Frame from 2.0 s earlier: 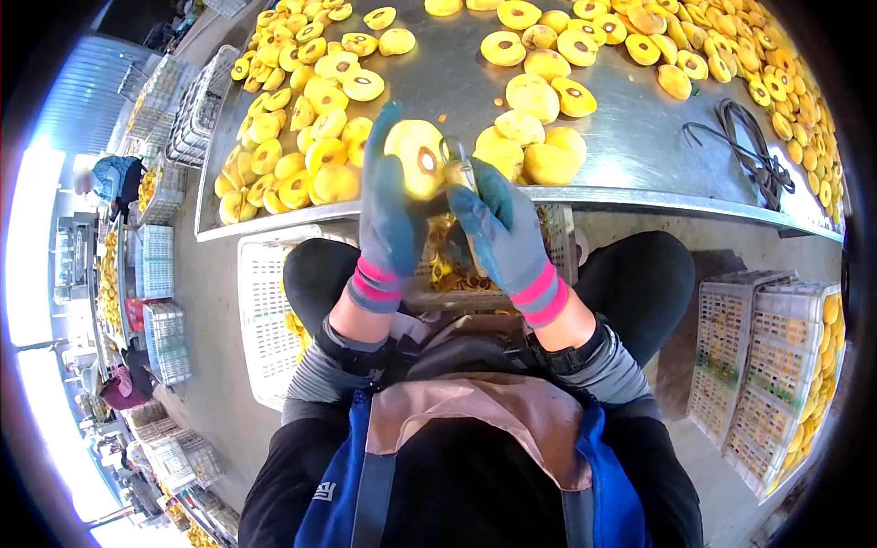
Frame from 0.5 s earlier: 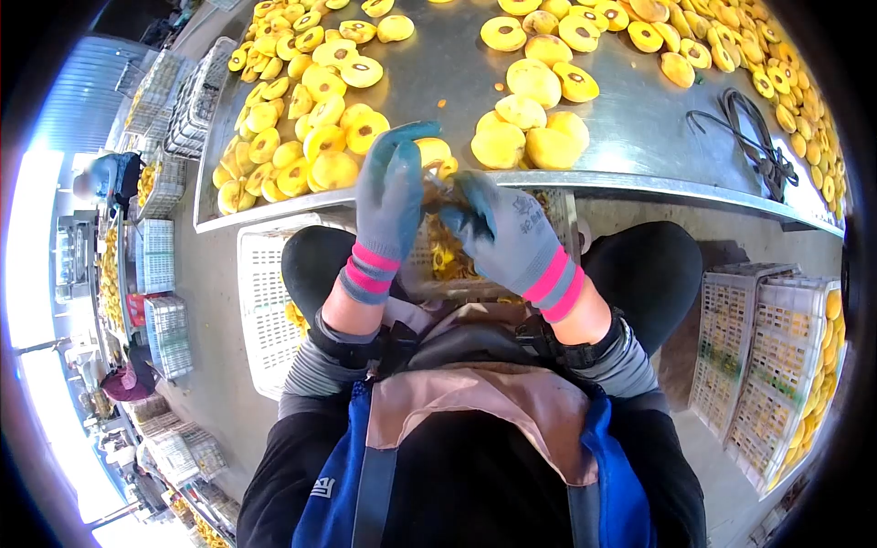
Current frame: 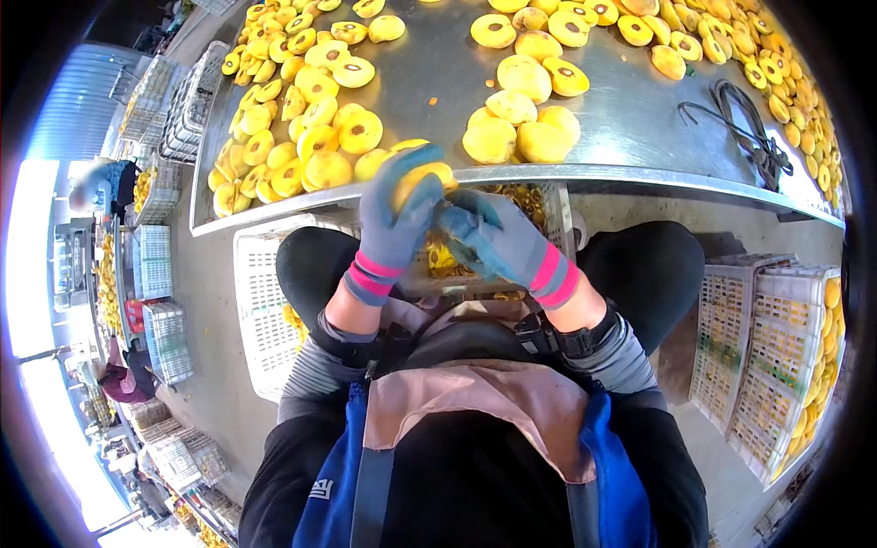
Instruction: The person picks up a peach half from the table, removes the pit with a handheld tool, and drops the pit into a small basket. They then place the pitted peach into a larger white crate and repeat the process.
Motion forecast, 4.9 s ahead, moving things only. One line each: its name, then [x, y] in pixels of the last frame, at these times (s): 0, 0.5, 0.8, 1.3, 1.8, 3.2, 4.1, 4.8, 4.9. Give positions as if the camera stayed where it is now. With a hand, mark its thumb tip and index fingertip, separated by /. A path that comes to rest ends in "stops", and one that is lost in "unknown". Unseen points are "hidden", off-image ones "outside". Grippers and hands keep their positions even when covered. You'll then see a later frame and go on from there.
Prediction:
metal pitting tool: [444, 205] [456, 238] [462, 254] [506, 158] [480, 169] [457, 178] [458, 189] [449, 194] [449, 192]
yellow peach half: [422, 185] [265, 256] hidden hidden hidden hidden hidden hidden hidden
yellow peach half: [489, 140] [489, 140] [489, 140] [442, 126] [440, 159] [430, 159] [435, 165] stops
left hand: [436, 183]/[431, 154] [262, 245]/[260, 228] [348, 169]/[339, 153] [460, 146]/[453, 104] [429, 177]/[437, 130] [407, 178]/[407, 136] [433, 184]/[417, 142] [419, 176]/[418, 140] [421, 171]/[423, 140]
right hand: [440, 221]/[431, 207] [473, 252]/[480, 221] [465, 268]/[472, 253] [501, 182]/[493, 168] [468, 198]/[479, 162] [461, 214]/[466, 179] [458, 211]/[451, 211] [449, 216]/[444, 223] [449, 216]/[450, 216]

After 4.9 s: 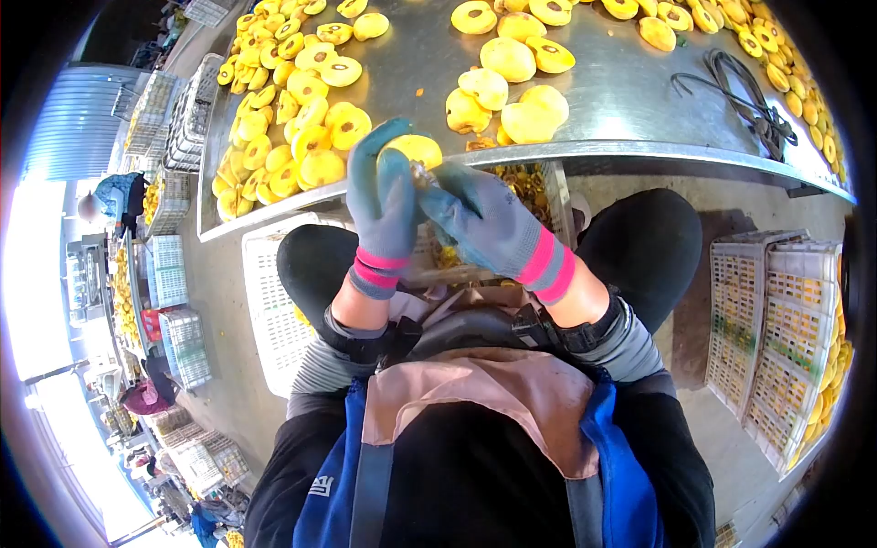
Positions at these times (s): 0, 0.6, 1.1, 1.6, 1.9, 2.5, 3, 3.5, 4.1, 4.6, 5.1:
metal pitting tool: [425, 178] [421, 193] hidden hidden hidden [460, 187] [483, 126] [458, 145] [419, 161] [423, 160] [425, 167]
yellow peach half: [414, 156] [418, 167] [412, 170] [404, 196] [285, 231] hidden hidden hidden hidden hidden hidden
yellow peach half: [484, 88] [484, 88] [484, 88] [484, 88] [484, 88] [484, 88] [434, 85] [420, 128] [397, 146] [399, 151] [402, 158]
left hand: [395, 160]/[396, 130] [394, 168]/[403, 142] [393, 169]/[402, 146] [390, 183]/[399, 165] [277, 227]/[281, 208] [373, 143]/[375, 104] [436, 75]/[438, 63] [434, 160]/[415, 106] [396, 156]/[369, 124] [394, 150]/[393, 121] [401, 158]/[393, 126]
right hand: [424, 201]/[429, 201] [418, 212]/[426, 200] [428, 212]/[432, 192] [411, 212]/[417, 211] [461, 225]/[469, 201] [452, 200]/[462, 176] [477, 156]/[486, 137] [450, 172]/[461, 134] [417, 190]/[429, 147] [421, 187]/[429, 145] [426, 198]/[429, 158]

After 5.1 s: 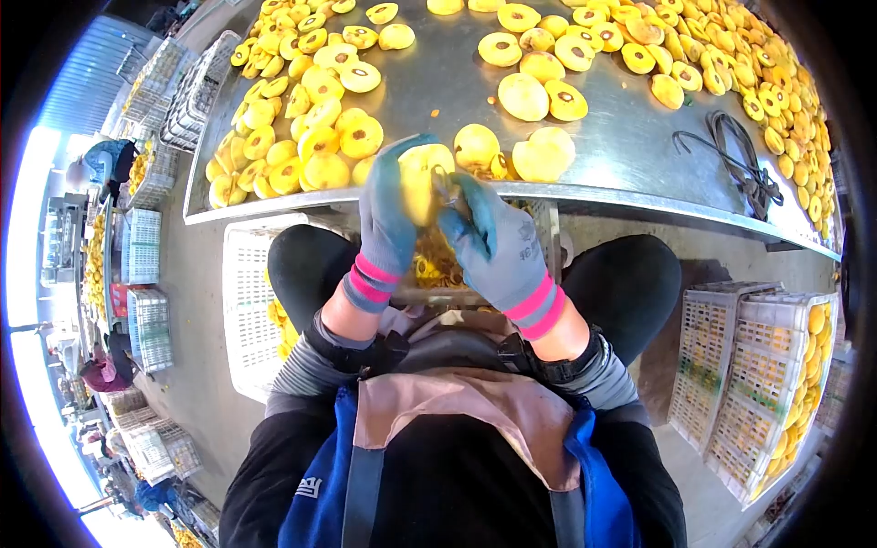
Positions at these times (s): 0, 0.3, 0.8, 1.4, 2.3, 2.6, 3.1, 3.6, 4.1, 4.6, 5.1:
metal pitting tool: [448, 192] [443, 208] [443, 221] hidden hidden hidden hidden [465, 248] [470, 192] [452, 211] [476, 194]
yellow peach half: [423, 178] [421, 196] [427, 202] [429, 185] [430, 203] [428, 216] [303, 226] hidden hidden hidden hidden
yellow peach half: [476, 145] [476, 145] [476, 145] [476, 145] [476, 145] [476, 145] [476, 145] [476, 145] [425, 153] [425, 200] [439, 217]
left hand: [424, 179]/[422, 146] [432, 194]/[437, 169] [417, 212]/[427, 185] [420, 175]/[425, 158] [435, 200]/[438, 177] [443, 218]/[453, 197] [298, 226]/[295, 196] [447, 170]/[461, 117] [450, 199]/[433, 133] [414, 171]/[436, 153] [452, 239]/[440, 181]
right hand: [444, 222]/[454, 184] [442, 234]/[450, 206] [445, 249]/[450, 221] [434, 233]/[446, 211] [449, 238]/[454, 228] [439, 247]/[437, 236] [472, 261]/[478, 246] [460, 263]/[471, 247] [456, 215]/[473, 176] [435, 223]/[442, 185] [460, 220]/[470, 185]

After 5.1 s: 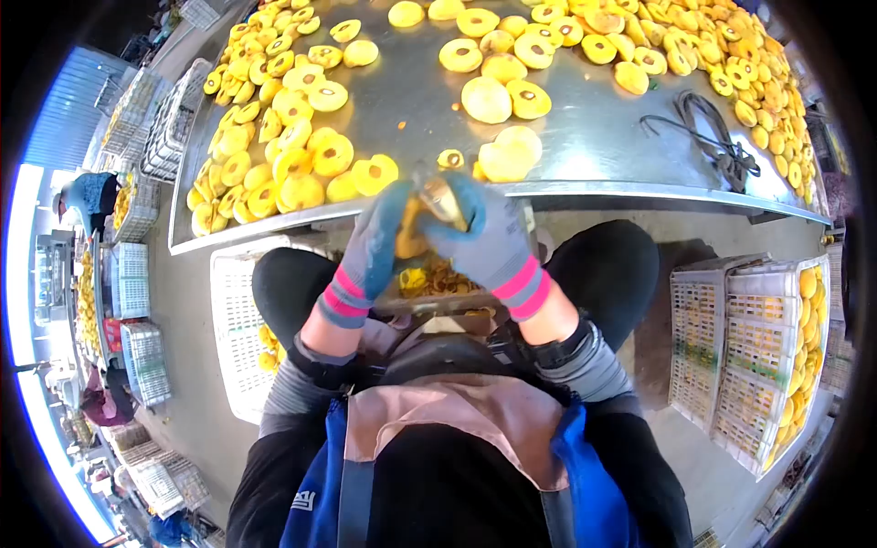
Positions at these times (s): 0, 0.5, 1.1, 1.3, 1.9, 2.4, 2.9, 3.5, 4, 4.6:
metal pitting tool: [440, 200] [412, 262] [419, 218] [423, 219] [424, 226] [419, 219] [423, 226] hidden hidden hidden
yellow peach half: [411, 226] [391, 192] [395, 200] [398, 201] [403, 208] [404, 194] [411, 201] [412, 205] [404, 219] [239, 283]
left hand: [425, 246]/[408, 191] [373, 166]/[396, 165] [407, 209]/[392, 168] [402, 206]/[393, 170] [402, 208]/[402, 174] [380, 177]/[398, 162] [390, 189]/[399, 178] [402, 194]/[406, 180] [415, 213]/[421, 196] [216, 272]/[232, 259]
right hand: [427, 227]/[433, 192] [411, 297]/[417, 249] [419, 241]/[420, 211] [418, 239]/[420, 211] [418, 244]/[417, 231] [416, 225]/[408, 209] [411, 243]/[419, 223] [422, 253]/[424, 229] [425, 253]/[426, 248] [448, 288]/[459, 278]

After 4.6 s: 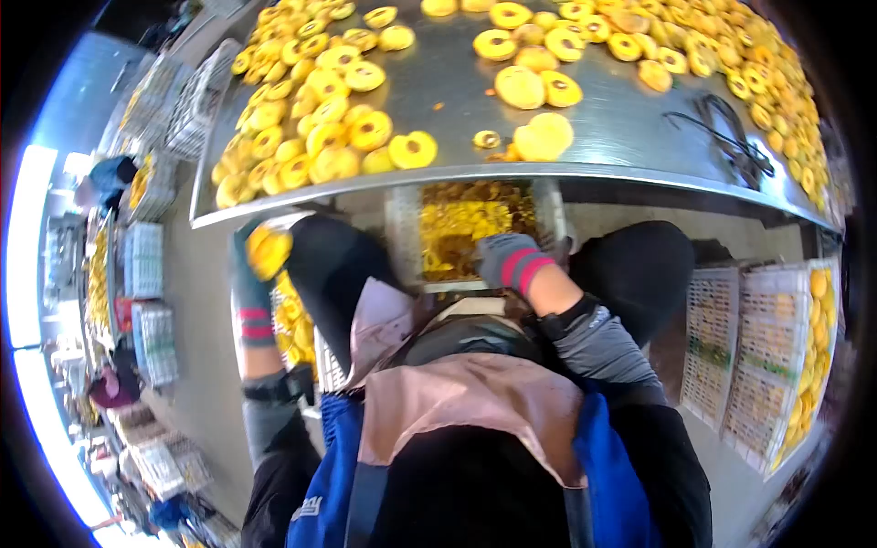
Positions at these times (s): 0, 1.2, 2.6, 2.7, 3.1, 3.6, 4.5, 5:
metal pitting tool: hidden [484, 155] [489, 205] [500, 204] [507, 211] [517, 220] [486, 143] [483, 151]
yellow peach half: [519, 86] [442, 140] [456, 159] [455, 168] [264, 249] hidden hidden hidden
yellow peach half: [559, 89] [559, 89] [559, 89] [559, 89] [559, 89] [559, 89] [459, 122] [468, 125]
left hand: [246, 236]/[264, 224] [474, 141]/[454, 89] [456, 145]/[462, 126] [452, 153]/[449, 132] [252, 232]/[258, 221] [559, 84]/[566, 52] [477, 120]/[458, 94] [473, 133]/[461, 96]
right hand: [479, 264]/[489, 257] [482, 174]/[488, 159] [491, 186]/[464, 199] [514, 182]/[479, 202] [479, 267]/[480, 255] [541, 246]/[496, 228] [483, 166]/[489, 144] [486, 178]/[496, 141]

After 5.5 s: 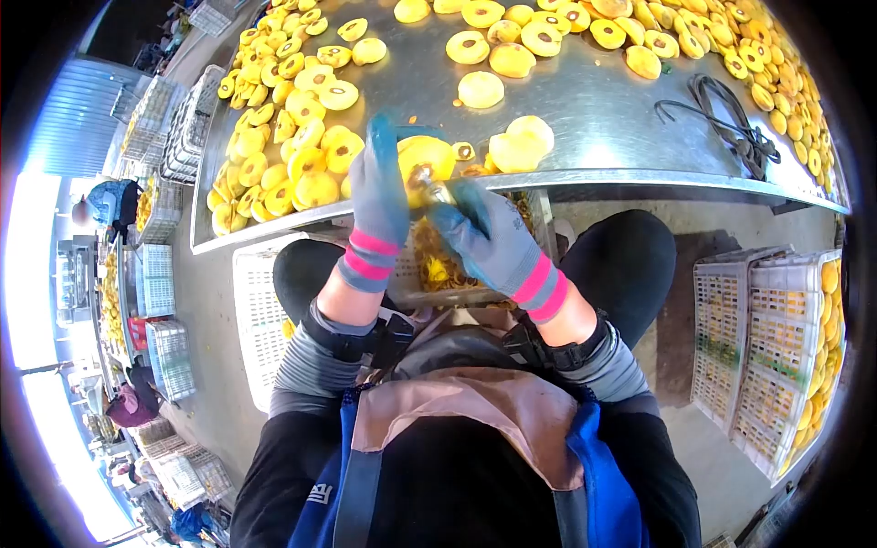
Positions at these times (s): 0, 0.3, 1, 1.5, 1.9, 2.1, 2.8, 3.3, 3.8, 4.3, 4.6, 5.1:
metal pitting tool: [437, 192] [439, 199] [438, 209] [415, 232] [434, 211] [447, 197] [486, 156] [463, 157] [451, 178] [444, 193] [447, 200] [436, 233]
yellow peach half: [426, 164] [433, 170] [429, 180] [419, 199] [269, 270] hidden hidden hidden hidden hidden hidden hidden
yellow peach half: [481, 89] [481, 89] [481, 89] [481, 89] [481, 89] [481, 89] [440, 102] [427, 144] [431, 160] [438, 166] [429, 170] [423, 196]
left hand: [426, 158]/[408, 126] [416, 155]/[413, 130] [427, 169]/[428, 156] [405, 186]/[411, 175] [256, 262]/[249, 246] [260, 242]/[245, 224] [442, 109]/[447, 85] [406, 142]/[416, 104] [412, 140]/[437, 122] [421, 157]/[431, 139] [430, 170]/[427, 136] [424, 196]/[427, 164]
right hand: [436, 217]/[438, 196] [440, 223]/[445, 205] [439, 220]/[437, 222] [425, 239]/[419, 241] [462, 262]/[465, 244] [463, 276]/[467, 264] [477, 176]/[486, 151] [455, 183]/[464, 150] [454, 204]/[465, 171] [451, 217]/[454, 195] [446, 212]/[444, 227] [444, 227]/[431, 244]

